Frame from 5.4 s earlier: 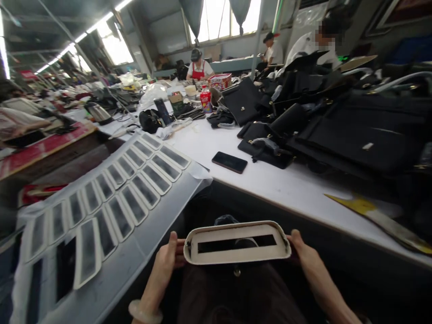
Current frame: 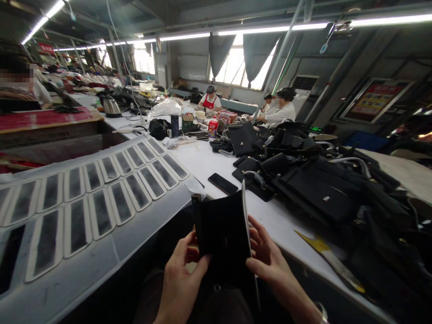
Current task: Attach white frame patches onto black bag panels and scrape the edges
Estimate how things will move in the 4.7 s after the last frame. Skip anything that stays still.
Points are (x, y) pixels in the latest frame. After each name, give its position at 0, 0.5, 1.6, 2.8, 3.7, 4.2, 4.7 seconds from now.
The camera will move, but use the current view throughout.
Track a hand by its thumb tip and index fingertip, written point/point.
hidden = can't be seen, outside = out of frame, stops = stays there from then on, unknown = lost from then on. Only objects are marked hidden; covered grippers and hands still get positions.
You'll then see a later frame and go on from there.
black handbag shell with cream lining: (220, 236) (198, 229) (198, 273) (209, 278) (207, 279) (216, 264) (213, 265)
black base panel with white-bordered backing: (248, 238) (229, 225) (214, 249) (219, 255) (219, 255) (217, 251) (219, 256)
left hand: (207, 251)/(197, 232) (192, 236)/(179, 218) (171, 251)/(177, 248) (169, 247)/(184, 238) (173, 245)/(185, 238) unknown
right hand: (250, 258)/(245, 216) (237, 252)/(236, 210) (239, 264)/(220, 236) (196, 263)/(187, 246) (186, 266)/(177, 255) (243, 230)/(242, 220) unknown

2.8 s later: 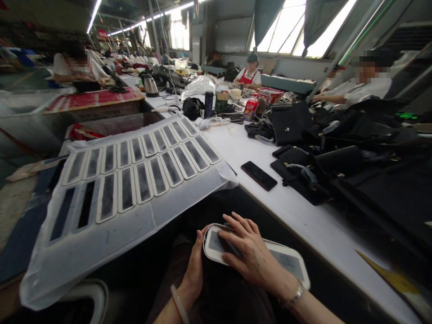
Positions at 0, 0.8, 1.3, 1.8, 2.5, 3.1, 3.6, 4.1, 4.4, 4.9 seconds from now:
black handbag shell with cream lining: (240, 274) (238, 276) (252, 266) (245, 262) (238, 259) (239, 265) (250, 267) (263, 271) (260, 273) (258, 273)
right hand: (227, 256)/(218, 235) (216, 255)/(208, 241) (290, 238)/(287, 225) unknown

